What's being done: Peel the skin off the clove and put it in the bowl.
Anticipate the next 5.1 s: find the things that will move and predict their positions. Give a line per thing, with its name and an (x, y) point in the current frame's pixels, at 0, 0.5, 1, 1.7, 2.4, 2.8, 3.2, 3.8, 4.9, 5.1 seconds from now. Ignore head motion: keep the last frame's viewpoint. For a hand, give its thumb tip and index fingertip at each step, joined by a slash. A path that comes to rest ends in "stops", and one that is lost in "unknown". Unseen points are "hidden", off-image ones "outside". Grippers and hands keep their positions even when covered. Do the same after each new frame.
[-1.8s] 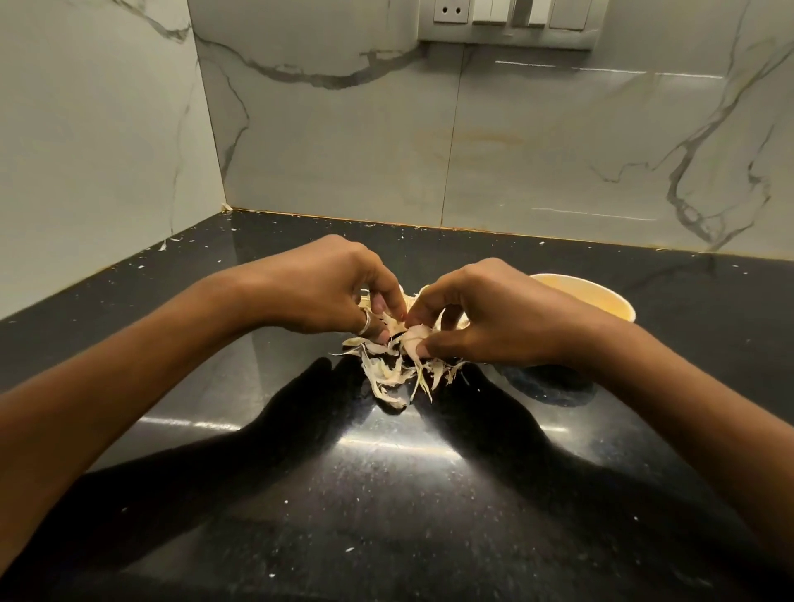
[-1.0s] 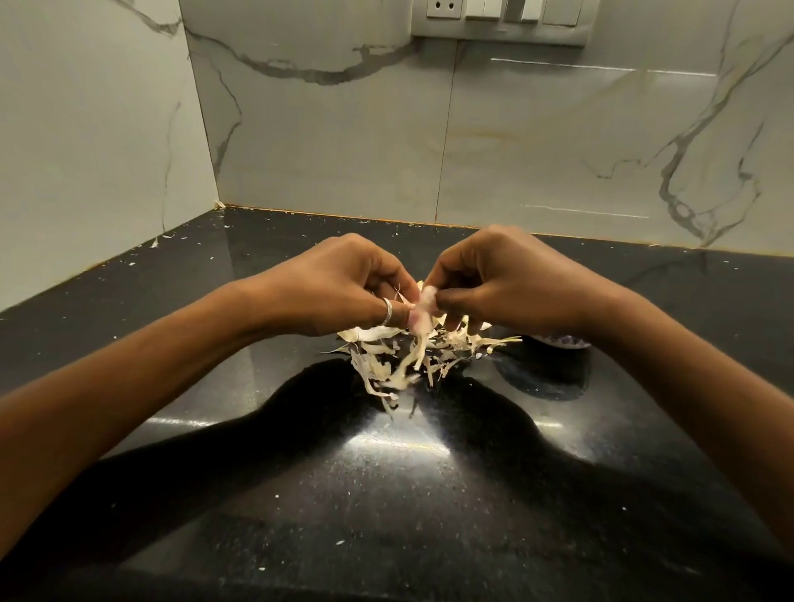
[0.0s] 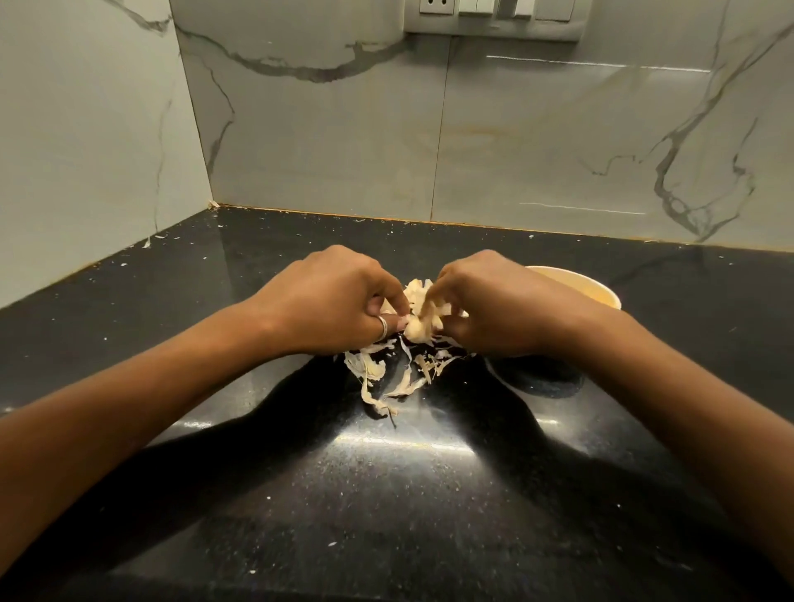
small garlic clove: (395, 318) (388, 314) (390, 310) (387, 315) (375, 309) (394, 284) (404, 258) (404, 257) (405, 285) (406, 288)
left hand: (408, 321)/(412, 310) (396, 318)/(409, 301) (376, 299)/(399, 294) (369, 316)/(387, 312) (357, 309)/(388, 288) (380, 284)/(389, 278) (409, 283)/(416, 277) (408, 274)/(418, 265) (410, 303)/(412, 302) (406, 310)/(411, 310)
right hand: (430, 324)/(419, 324) (435, 296)/(424, 297) (407, 308)/(402, 304) (398, 304)/(387, 300) (386, 316)/(389, 300) (400, 278)/(386, 266) (411, 266)/(403, 262) (419, 256)/(401, 255) (412, 276)/(412, 289) (412, 277)/(417, 294)

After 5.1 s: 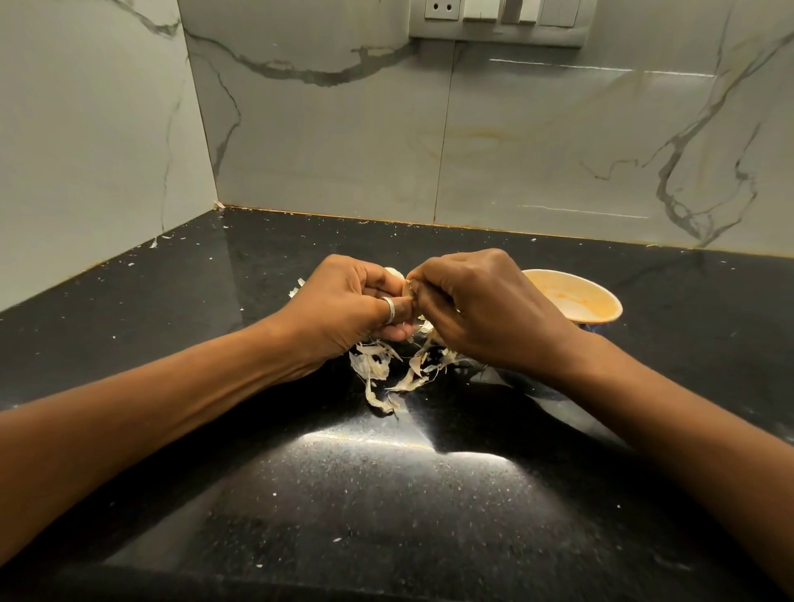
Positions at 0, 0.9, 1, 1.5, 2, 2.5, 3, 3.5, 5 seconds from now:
small garlic clove: (409, 289) (408, 282) (414, 284) (409, 265) (410, 269) (411, 275) (410, 267) (410, 259) (418, 278)
left hand: (410, 311)/(414, 311) (416, 301)/(415, 298) (420, 300)/(417, 298) (417, 279)/(420, 274) (418, 285)/(420, 279) (417, 292)/(420, 288) (415, 285)/(419, 280) (416, 273)/(422, 271) (423, 294)/(429, 293)
right hand: (416, 279)/(421, 296) (425, 269)/(408, 277) (430, 267)/(411, 278) (426, 260)/(420, 265) (423, 261)/(413, 259) (421, 266)/(411, 267) (427, 257)/(413, 261) (433, 246)/(427, 256) (429, 264)/(422, 278)

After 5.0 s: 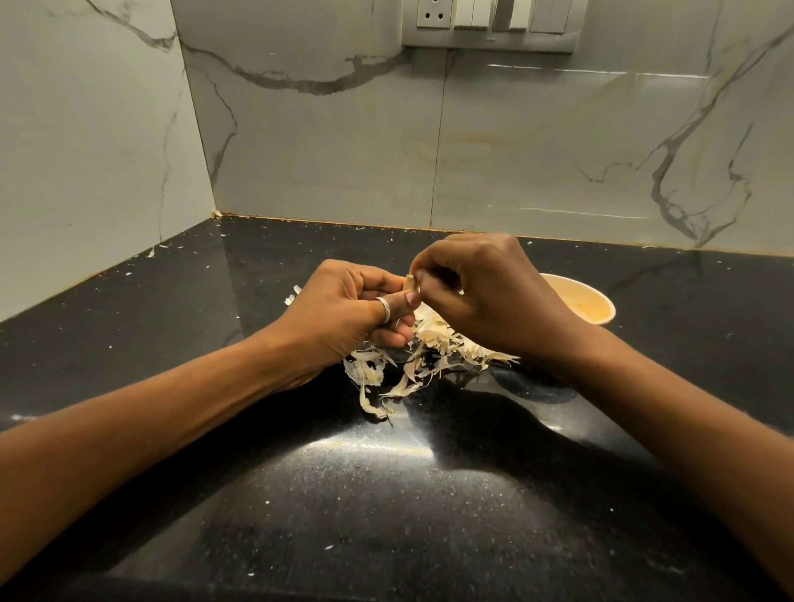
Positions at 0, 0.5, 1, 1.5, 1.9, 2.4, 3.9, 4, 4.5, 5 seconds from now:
small garlic clove: (411, 284) (411, 279) (413, 280) (413, 280) (411, 276) (416, 268) (405, 252) (404, 254) (405, 263) (405, 265)
left hand: (416, 300)/(422, 299) (414, 296)/(423, 289) (416, 297)/(422, 287) (424, 302)/(413, 274) (418, 299)/(413, 275) (421, 288)/(416, 262) (410, 274)/(408, 245) (410, 276)/(409, 247) (411, 281)/(411, 256) (410, 284)/(414, 263)
right hand: (422, 270)/(415, 284) (421, 271)/(415, 275) (421, 269)/(417, 270) (421, 267)/(420, 267) (422, 265)/(421, 274) (427, 264)/(425, 277) (417, 255)/(418, 250) (413, 258)/(418, 253) (411, 258)/(419, 260) (411, 257)/(418, 266)

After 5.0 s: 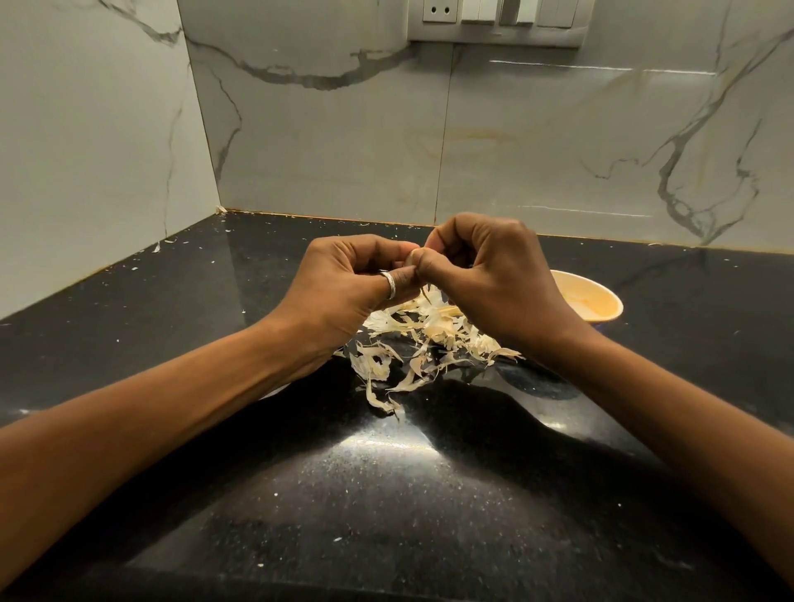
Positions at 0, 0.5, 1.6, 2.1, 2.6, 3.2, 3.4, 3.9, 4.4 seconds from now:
left hand: (416, 278)/(421, 258) (417, 277)/(416, 259) (411, 289)/(419, 268) (418, 279)/(420, 262) (414, 268)/(421, 259) (414, 261)/(420, 257) (411, 258)/(419, 253) (407, 263)/(418, 252) (393, 249)/(403, 241)
right hand: (418, 252)/(425, 260) (416, 251)/(423, 259) (416, 258)/(421, 266) (418, 251)/(425, 258) (419, 250)/(429, 258) (412, 256)/(425, 266) (417, 260)/(426, 267) (412, 272)/(419, 277) (413, 280)/(420, 283)

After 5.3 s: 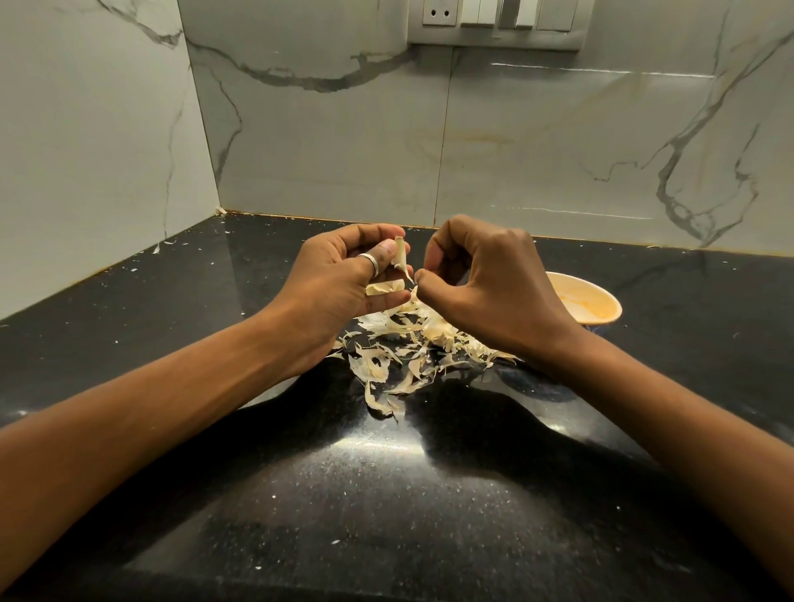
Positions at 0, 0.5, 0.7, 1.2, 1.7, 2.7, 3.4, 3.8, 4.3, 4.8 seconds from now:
small garlic clove: (399, 253) (411, 253) (415, 255) (415, 259) (416, 262) (420, 258) (419, 255) (416, 254) stops
left hand: (391, 249)/(403, 238) (404, 253)/(409, 234) (408, 257)/(411, 237) (409, 262)/(414, 242) (412, 263)/(415, 243) (415, 263)/(418, 245) (414, 260)/(422, 242) (410, 251)/(419, 232) (409, 247)/(416, 229) (408, 246)/(416, 226)
right hand: (421, 269)/(427, 271) (416, 255)/(422, 266) (416, 253)/(423, 265) (419, 263)/(423, 273) (415, 261)/(425, 275) (418, 264)/(424, 275) (420, 256)/(429, 270) (425, 256)/(436, 271) (422, 257)/(439, 267) (411, 261)/(419, 290)

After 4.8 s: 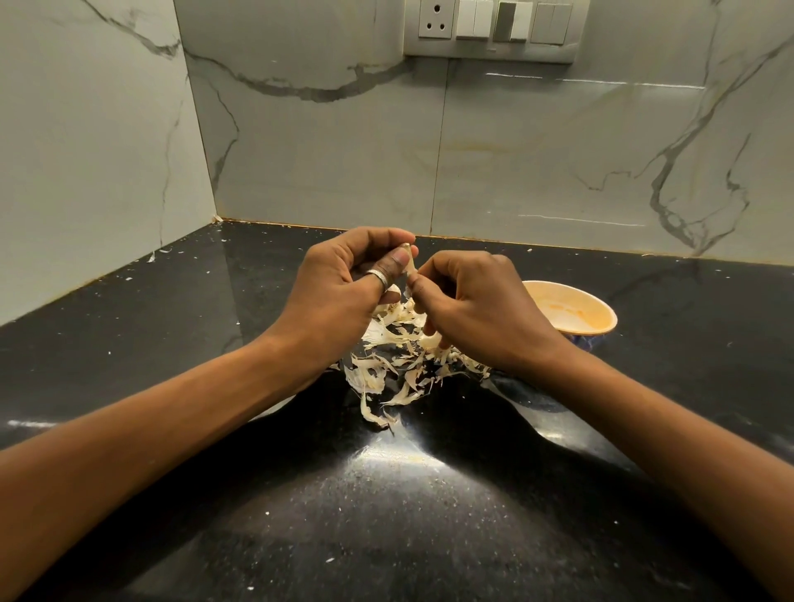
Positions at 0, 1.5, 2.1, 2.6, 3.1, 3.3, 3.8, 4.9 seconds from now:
left hand: (403, 256)/(412, 237) (397, 261)/(416, 253) (397, 258)/(415, 250) (399, 259)/(413, 243) (412, 269)/(414, 249) (411, 275)/(415, 255) (405, 273)/(413, 257) (405, 271)/(413, 253)
right hand: (406, 271)/(414, 300) (411, 267)/(425, 305) (411, 263)/(433, 309) (414, 264)/(429, 300) (413, 276)/(429, 312) (410, 287)/(417, 313) (412, 286)/(410, 306) (422, 264)/(435, 292)

